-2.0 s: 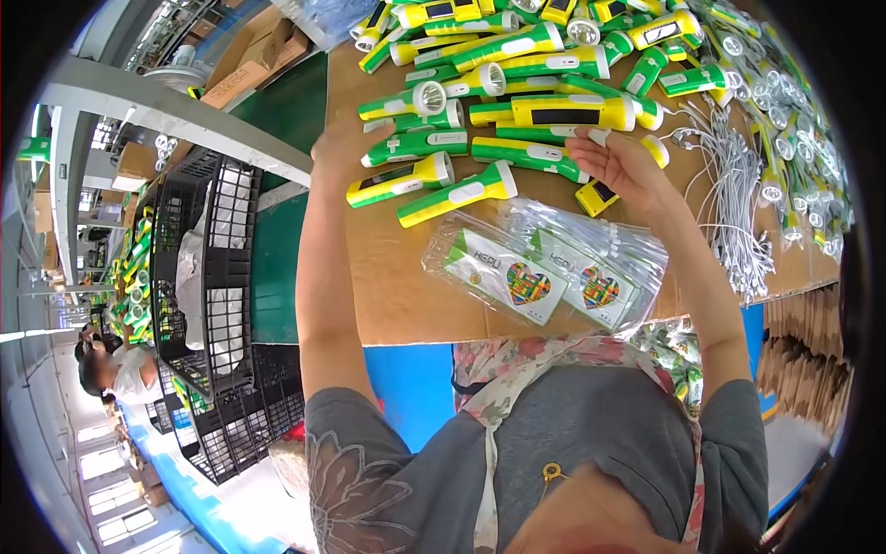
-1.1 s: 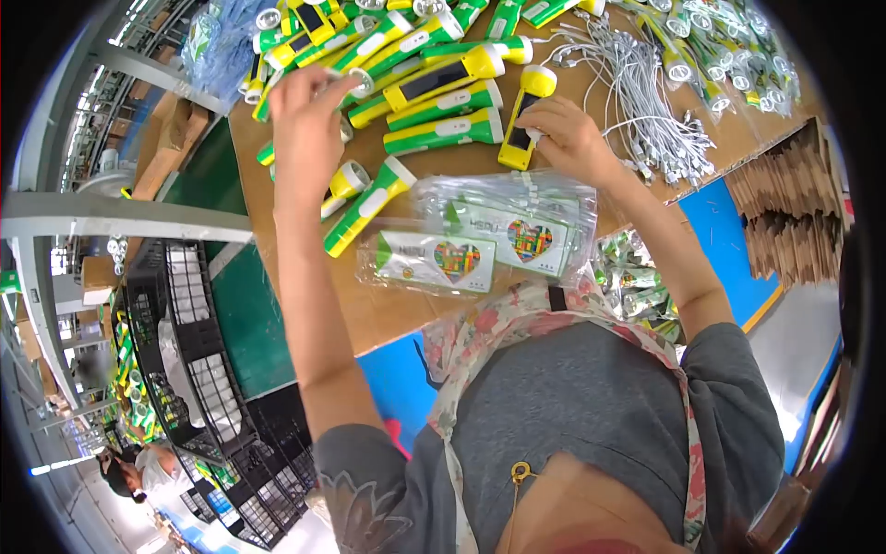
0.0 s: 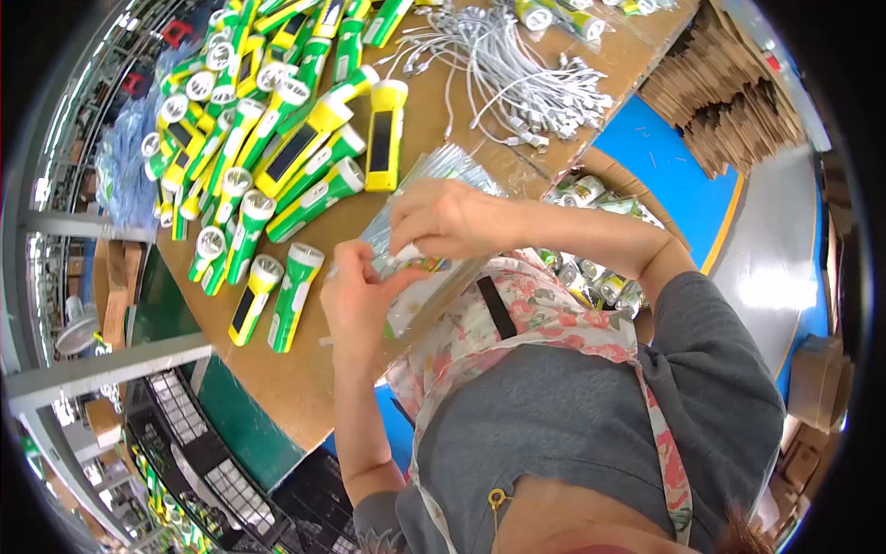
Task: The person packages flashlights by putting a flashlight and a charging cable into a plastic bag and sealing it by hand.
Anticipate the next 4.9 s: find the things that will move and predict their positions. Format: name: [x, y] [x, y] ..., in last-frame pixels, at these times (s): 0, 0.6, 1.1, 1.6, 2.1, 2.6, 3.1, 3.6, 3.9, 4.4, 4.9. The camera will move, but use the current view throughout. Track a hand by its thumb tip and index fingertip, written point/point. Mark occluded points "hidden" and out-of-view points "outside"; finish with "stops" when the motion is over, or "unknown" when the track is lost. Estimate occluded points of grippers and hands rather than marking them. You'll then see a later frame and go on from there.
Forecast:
yellow and green solar flashlight: [386, 134] [386, 134] [386, 134] [391, 118] [373, 118] [425, 259] [381, 305] hidden hidden hidden hidden
clear HEPU plastic bag: [415, 277] [466, 245] [446, 65] [359, 148] [419, 273] [437, 278] [399, 294] hidden hidden hidden hidden
clear HEPU plastic bag: hidden hidden [429, 254] [429, 254] hidden hidden hidden [430, 250] [421, 260] [459, 256] [352, 137]
left hand: [415, 273]/[366, 250] [413, 306]/[406, 303] [426, 141]/[423, 141] [328, 220]/[333, 221] [364, 312]/[363, 316] [402, 297]/[369, 307] [464, 240]/[443, 230] [408, 239]/[394, 230] [408, 259]/[392, 241] [420, 296]/[413, 287] [354, 225]/[342, 202]
right hand: [421, 244]/[396, 246] [511, 169]/[489, 163] [478, 167]/[462, 160] [418, 188]/[407, 182] [401, 135]/[358, 116] [462, 239]/[430, 243] [470, 211]/[457, 211] [525, 186]/[525, 185] [422, 223]/[397, 223] [488, 215]/[466, 227] [504, 107]/[473, 95]

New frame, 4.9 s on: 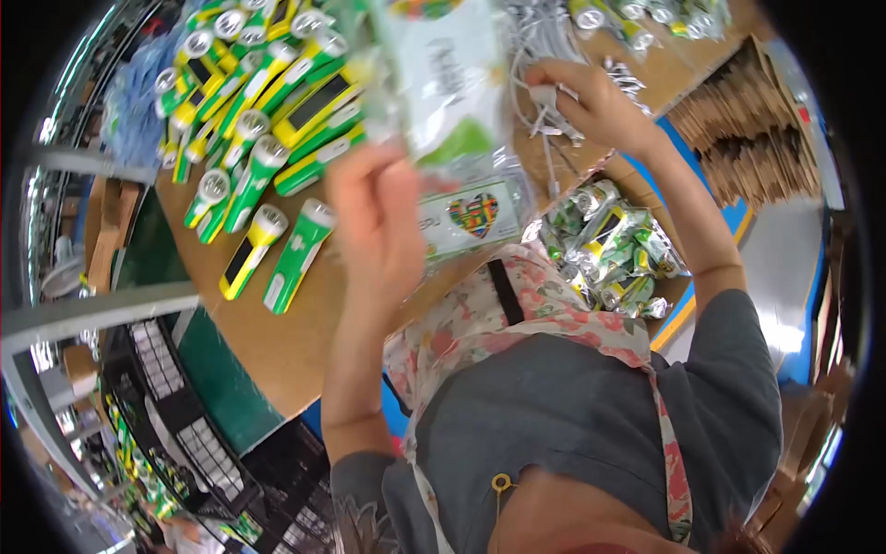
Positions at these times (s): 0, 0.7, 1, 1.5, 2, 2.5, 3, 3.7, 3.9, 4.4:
green and yellow flashlight: [321, 161] [313, 170] [324, 179] [310, 219] [435, 225] [581, 207] hidden hidden hidden hidden
clear HEPU plastic bag: [443, 69] [224, 252] [313, 266] [383, 282] [433, 235] [579, 207] hidden hidden hidden hidden
clear HEPU plastic bag: [457, 219] [457, 219] [457, 219] [457, 219] [457, 219] [457, 219] [467, 241] [444, 261] [476, 261] [443, 173]
left hand: [397, 176]/[387, 150] [214, 297]/[227, 285] [306, 335]/[310, 329] [373, 252]/[354, 247] [395, 266]/[374, 258] [443, 241]/[432, 225] [457, 228]/[441, 207] [406, 192]/[403, 187] [464, 210]/[419, 150] [365, 249]/[362, 253]
right hand: [557, 92]/[529, 75] [314, 153]/[308, 140] [358, 189]/[327, 165] [375, 233]/[304, 201] [504, 160]/[473, 152] [641, 119]/[617, 138] [486, 194]/[469, 181] [478, 219]/[450, 223] [466, 197]/[438, 195] [590, 65]/[577, 55]

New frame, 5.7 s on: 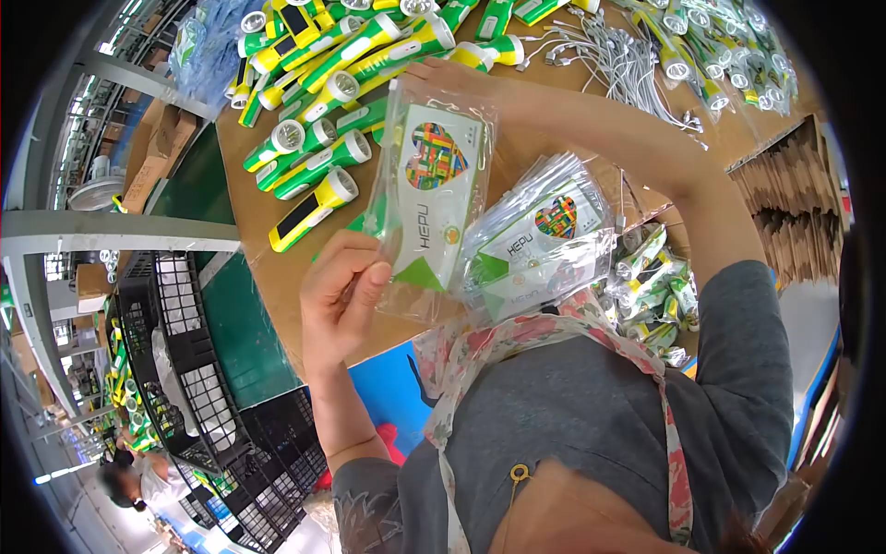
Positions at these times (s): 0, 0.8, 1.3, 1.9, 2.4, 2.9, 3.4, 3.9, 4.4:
yellow and green solar flashlight: [436, 69] [492, 213] [506, 221] [670, 201] hidden hidden hidden hidden hidden
clear HEPU plastic bag: [433, 194] [525, 255] [507, 224] [690, 206] hidden hidden hidden hidden hidden
clear HEPU plastic bag: [533, 238] [533, 238] [533, 238] [533, 238] [515, 260] [514, 282] [547, 238] [582, 63] [448, 99]
left hand: [389, 264]/[386, 264] [475, 253]/[443, 238] [456, 216]/[430, 221] [546, 296]/[559, 283] [536, 232]/[535, 238] [572, 253]/[538, 162] [511, 265]/[503, 258] [559, 112]/[548, 105] [414, 125]/[403, 120]
right hand: [432, 113]/[407, 98] [546, 205]/[490, 203] [579, 179]/[551, 160] [747, 172]/[748, 154] [593, 239]/[576, 221] [552, 222]/[523, 214] [645, 192]/[632, 177] [587, 138]/[573, 123] [456, 160]/[434, 159]

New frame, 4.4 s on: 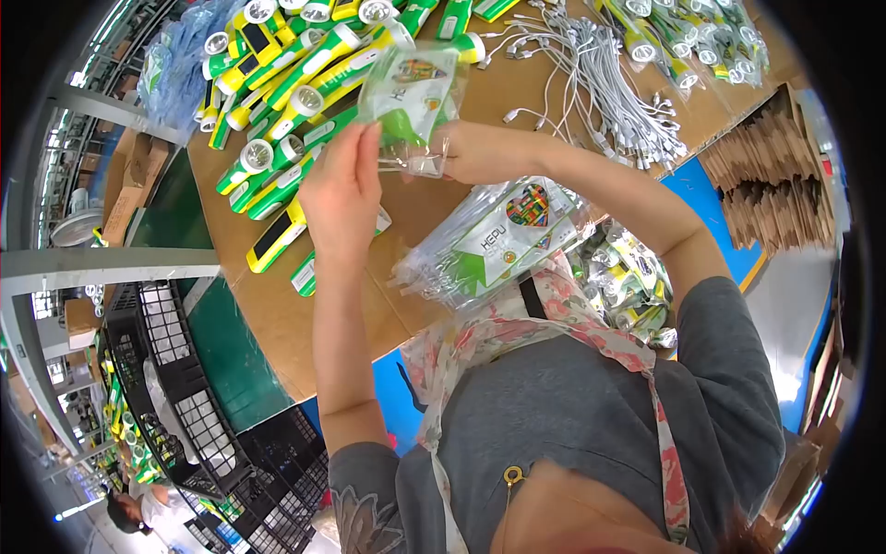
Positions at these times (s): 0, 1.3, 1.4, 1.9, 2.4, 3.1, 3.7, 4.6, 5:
green and yellow flashlight: [395, 136] [477, 248] [476, 231] [516, 199] hidden hidden hidden hidden hidden
green and yellow flashlight: [429, 61] [429, 61] [429, 61] [429, 61] [429, 61] [429, 61] [429, 61] [417, 68] [458, 116]
clear HEPU plastic bag: [411, 104] [496, 264] [496, 257] [513, 209] hidden hidden hidden hidden hidden
clear HEPU plastic bag: [505, 233] hidden hidden hidden [515, 222] [494, 234] [452, 73] [268, 178] [412, 223]
left hand: [375, 134]/[363, 130] [482, 267]/[461, 258] [450, 252]/[425, 257] [457, 224]/[437, 209] [484, 212]/[479, 192] [482, 199]/[461, 166] [426, 177]/[431, 166] [291, 218]/[300, 209] [356, 283]/[352, 289]
right hand: [421, 165]/[399, 166] [518, 231]/[484, 228] [496, 211]/[464, 205] [593, 144]/[588, 134] [608, 199]/[597, 186] [521, 173]/[502, 170] [626, 194]/[612, 184] [445, 69]/[437, 55] [495, 117]/[473, 104]

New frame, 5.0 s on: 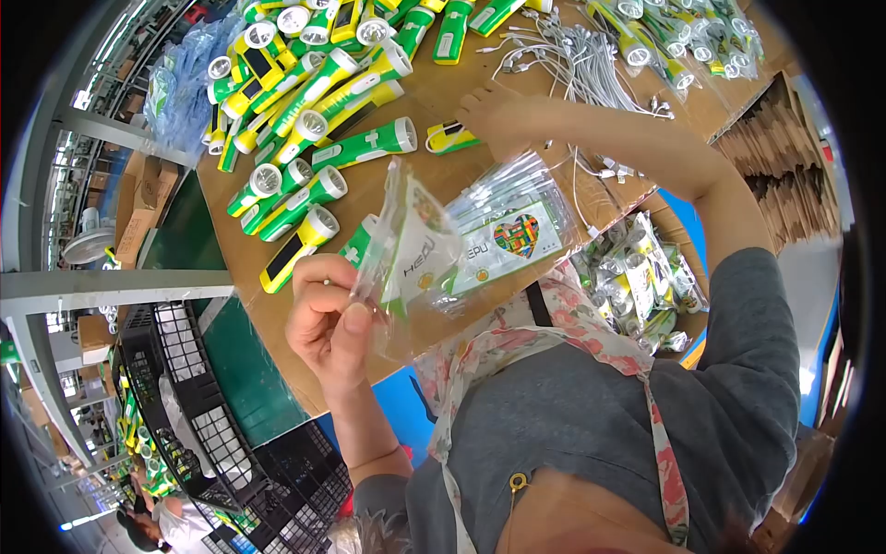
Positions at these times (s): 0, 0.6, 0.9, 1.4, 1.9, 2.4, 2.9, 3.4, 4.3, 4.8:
green and yellow flashlight: [460, 134] [415, 204] [500, 270] [433, 290] hidden hidden hidden hidden hidden hidden
green and yellow flashlight: [360, 247] [360, 247] [360, 247] [360, 247] [360, 247] [360, 247] [360, 247] [360, 247] [352, 302] [387, 197]
clear HEPU plastic bag: [415, 249] [471, 278] [506, 297] [445, 280] hidden hidden hidden hidden hidden hidden
clear HEPU plastic bag: [496, 242] [496, 242] [499, 242] [505, 241] [510, 240] [511, 272] [510, 238] [502, 90] [245, 330] [456, 278]
white charging cable: hidden hidden hidden hidden [582, 176] [582, 176] [585, 182] [405, 228] hidden hidden
left hand: [365, 307]/[361, 312] [444, 271]/[436, 263] [475, 293]/[452, 291] [526, 250]/[515, 238] [497, 245]/[480, 226] [496, 231]/[462, 201] [449, 269]/[449, 265] [481, 160]/[471, 154] [217, 374]/[227, 352] [420, 279]/[410, 264]
right hand: [496, 134]/[474, 121] [458, 243]/[390, 205] [546, 257]/[515, 254] [554, 230]/[549, 227] [591, 213]/[587, 211] [512, 226]/[491, 225] [585, 125]/[576, 121] [505, 176]/[491, 157] [367, 306]/[352, 283] [439, 224]/[371, 181]

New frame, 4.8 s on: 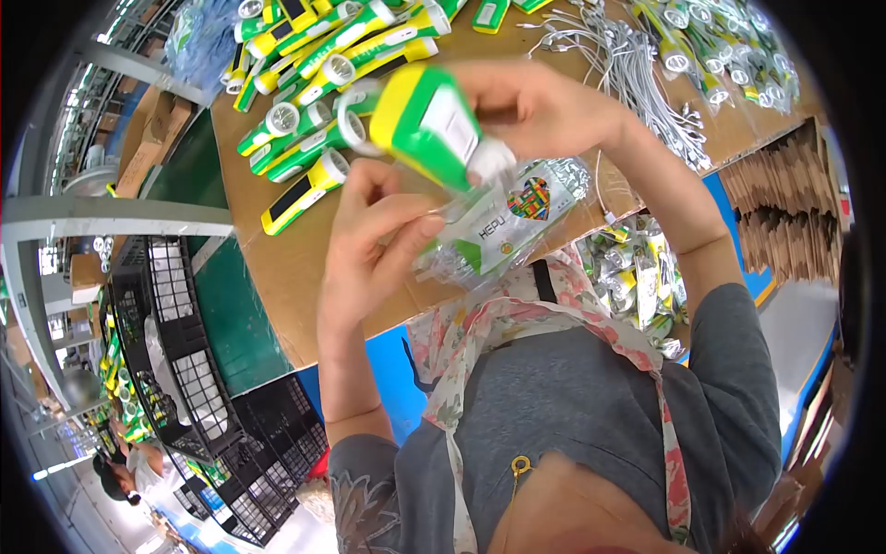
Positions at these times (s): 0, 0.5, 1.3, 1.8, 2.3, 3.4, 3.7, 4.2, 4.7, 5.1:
green and yellow flashlight: [422, 127] [509, 220] [544, 216] hidden hidden hidden hidden hidden hidden hidden
green and yellow flashlight: [390, 97] [390, 97] [390, 97] [390, 97] [390, 97] [390, 97] [382, 102] [368, 111] [379, 172] [479, 213]
clear HEPU plastic bag: [478, 229] [507, 236] [544, 221] hidden hidden hidden hidden hidden hidden hidden
clear HEPU plastic bag: [515, 212] hidden hidden [500, 212] [496, 229] [536, 45] [447, 34] [386, 171] [456, 228] [481, 218]
left hand: [438, 224]/[431, 208] [489, 220]/[464, 217] [574, 199]/[561, 193] [492, 215]/[478, 186] [496, 220]/[472, 181] [522, 122]/[511, 107] [397, 83]/[402, 85] [297, 247]/[313, 253] [420, 231]/[409, 218] [442, 232]/[416, 241]
right hand: [474, 164]/[407, 110] [535, 206]/[493, 193] [623, 196]/[620, 152] [634, 183]/[619, 170] [521, 189]/[508, 184] [565, 140]/[541, 117] [450, 124]/[439, 145] [382, 107]/[375, 93] [432, 206]/[357, 166] [507, 184]/[454, 182]

